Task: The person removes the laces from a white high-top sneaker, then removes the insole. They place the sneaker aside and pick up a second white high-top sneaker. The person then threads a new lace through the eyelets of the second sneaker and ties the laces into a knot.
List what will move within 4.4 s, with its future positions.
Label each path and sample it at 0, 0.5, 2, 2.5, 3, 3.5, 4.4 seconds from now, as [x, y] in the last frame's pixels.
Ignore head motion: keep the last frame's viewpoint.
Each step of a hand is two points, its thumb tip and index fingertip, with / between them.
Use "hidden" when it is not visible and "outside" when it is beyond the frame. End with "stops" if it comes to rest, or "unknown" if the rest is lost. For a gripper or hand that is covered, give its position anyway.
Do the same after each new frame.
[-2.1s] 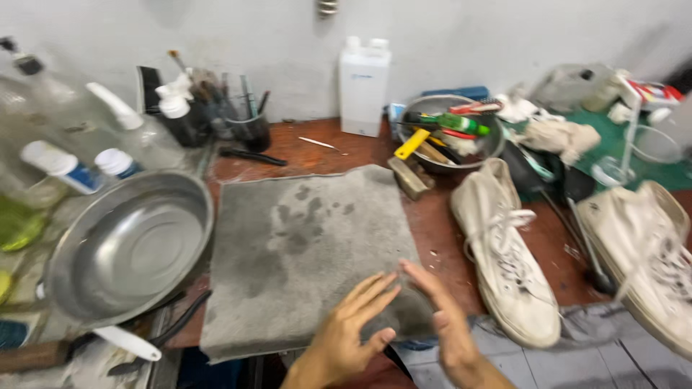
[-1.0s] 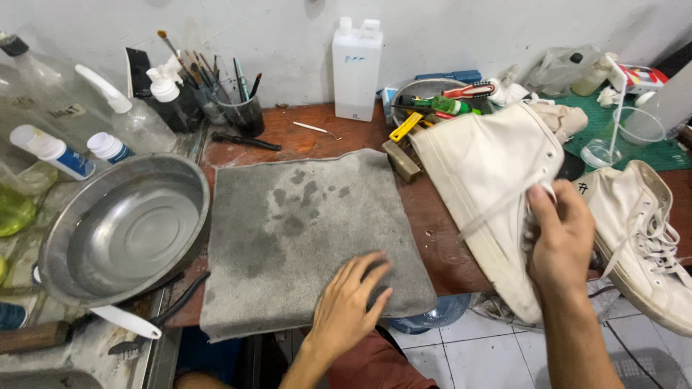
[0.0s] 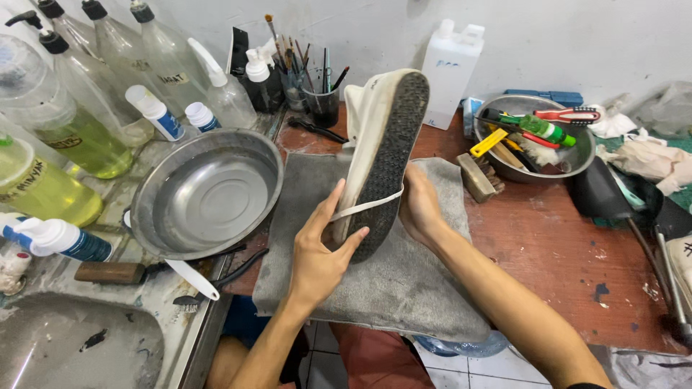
white high-top sneaker: [378, 162] [385, 172] [372, 172] [387, 234] [387, 231] [397, 233] [389, 230]
white shoelace: [370, 204] [370, 182] [406, 188] [389, 240] [377, 222] [399, 221] [418, 227]
left hand: [367, 228]/[342, 179] [357, 202]/[344, 166] [325, 196]/[307, 167] [358, 170]/[354, 172] [363, 222]/[357, 196] [365, 216]/[393, 187] [388, 214]/[373, 197]
right hand: [403, 162]/[389, 163] [425, 171]/[402, 168] [375, 217]/[371, 203] [380, 221]/[370, 216] [395, 214]/[394, 193] [425, 187]/[429, 172] [451, 184]/[451, 175]

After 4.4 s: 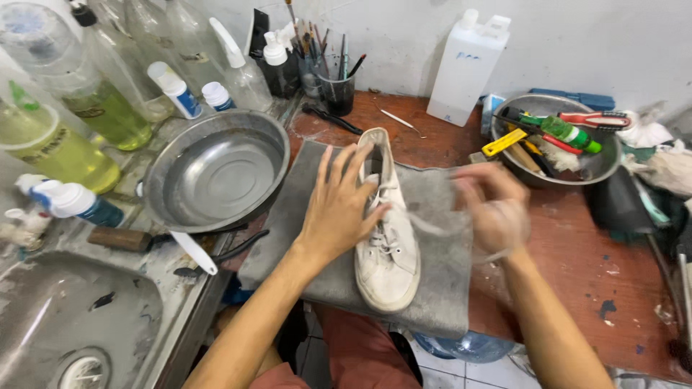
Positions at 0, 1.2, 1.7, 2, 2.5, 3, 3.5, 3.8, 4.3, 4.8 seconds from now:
white shoelace: [416, 221] [386, 212] [397, 206] [425, 191] [464, 178] [408, 206] [399, 199] [395, 207] [383, 215] [374, 215]
left hand: [388, 205]/[374, 188] [364, 203]/[366, 202] [378, 223]/[385, 187] [379, 223]/[378, 187] [378, 222]/[375, 189] [379, 211]/[372, 208] [346, 202]/[358, 217] [355, 213]/[368, 223] [367, 251]/[377, 264] [355, 229]/[354, 227]
right hand: [454, 180]/[456, 172] [387, 201]/[385, 180] [402, 195]/[413, 201] [501, 178]/[473, 178] [675, 148]/[606, 188] [451, 163]/[443, 173] [436, 163]/[435, 186] [411, 197]/[419, 161] [430, 199]/[397, 178] [392, 215]/[378, 192]

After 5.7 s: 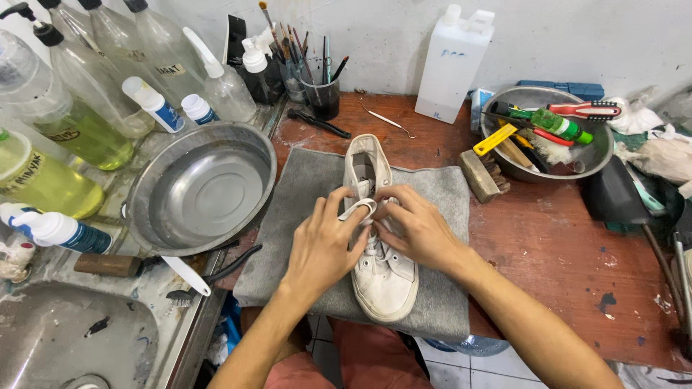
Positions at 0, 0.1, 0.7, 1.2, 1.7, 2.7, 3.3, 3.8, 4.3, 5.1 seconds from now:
left hand: [366, 229]/[365, 211] [361, 225]/[362, 218] [353, 225]/[354, 215] [356, 224]/[355, 219] [307, 203]/[328, 200] [360, 235]/[350, 225] [349, 220]/[348, 205] [345, 209]/[346, 213] [363, 226]/[354, 226] [355, 213]/[348, 206]
right hand: [377, 224]/[379, 220] [378, 221]/[381, 218] [383, 219]/[385, 216] [388, 205]/[392, 185] [449, 160]/[412, 193] [384, 227]/[389, 209] [388, 217]/[398, 205] [397, 204]/[406, 209] [397, 205]/[410, 191] [411, 212]/[410, 190]

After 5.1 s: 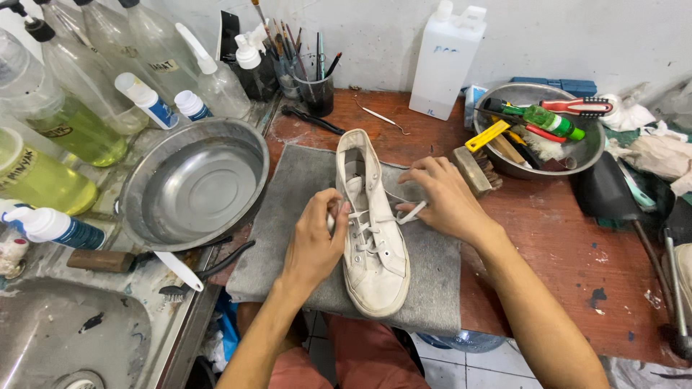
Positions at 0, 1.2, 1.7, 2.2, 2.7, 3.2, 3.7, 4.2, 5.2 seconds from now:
white shoelace: [364, 225] [376, 234] [359, 231] stops
left hand: [346, 207]/[339, 201] [362, 240]/[367, 218] [331, 236]/[335, 245] [346, 242]/[337, 225] [311, 212]/[322, 223] [339, 218]/[339, 233] [346, 229]/[342, 238] [347, 223]/[338, 206] [370, 252]/[360, 216]
right hand: [403, 208]/[402, 185] [368, 235]/[371, 225] [368, 237]/[371, 222] [363, 230]/[368, 224] [365, 228]/[365, 221] [380, 201]/[368, 211] [372, 213]/[365, 214] [370, 222]/[367, 217] [368, 231]/[368, 222]

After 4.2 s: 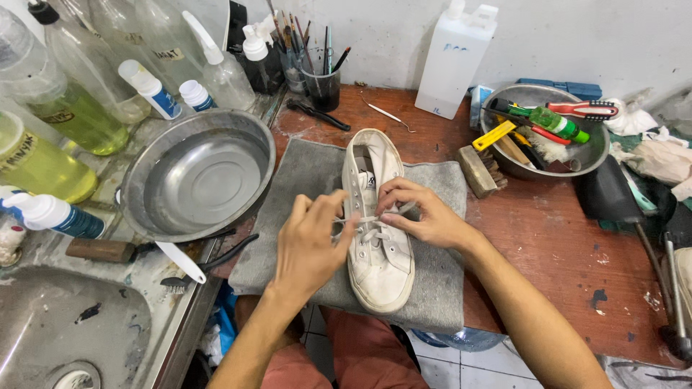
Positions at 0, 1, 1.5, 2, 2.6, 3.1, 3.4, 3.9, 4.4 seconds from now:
white shoelace: [371, 225] [369, 226] [377, 214] [378, 225] [387, 218] [405, 214] [410, 219] [380, 230] [359, 234]
left hand: [356, 218]/[347, 201] [378, 248]/[368, 211] [372, 246]/[361, 212] [370, 248]/[360, 215] [370, 246]/[359, 214] [370, 246]/[359, 215] [370, 245]/[360, 215] [371, 244]/[369, 238] [359, 253]/[357, 240]
right hand: [379, 218]/[375, 213] [376, 227]/[376, 218] [396, 203]/[407, 201] [375, 225]/[386, 209] [399, 202]/[400, 177] [451, 151]/[461, 175] [437, 161]/[452, 171] [399, 226]/[386, 202] [376, 235]/[375, 231]

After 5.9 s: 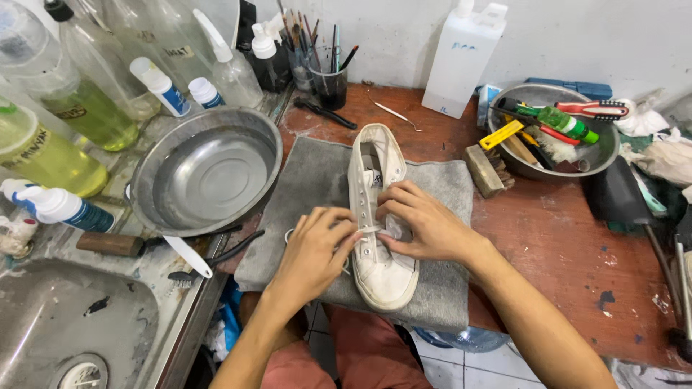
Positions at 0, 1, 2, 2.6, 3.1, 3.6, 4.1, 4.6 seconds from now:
white shoelace: [367, 231] [346, 238] [377, 226] [373, 240] [413, 227] [422, 214] [419, 232] [376, 241]
left hand: [359, 237]/[358, 237] [329, 208]/[344, 227] [379, 258]/[376, 222] [374, 258]/[367, 223] [374, 257]/[360, 224] stops
right hand: [380, 238]/[379, 222] [381, 235]/[383, 226] [395, 224]/[404, 222] [378, 239]/[383, 236] [454, 171]/[457, 161] [474, 165]/[473, 175] [425, 199]/[428, 179] [398, 242]/[399, 239]

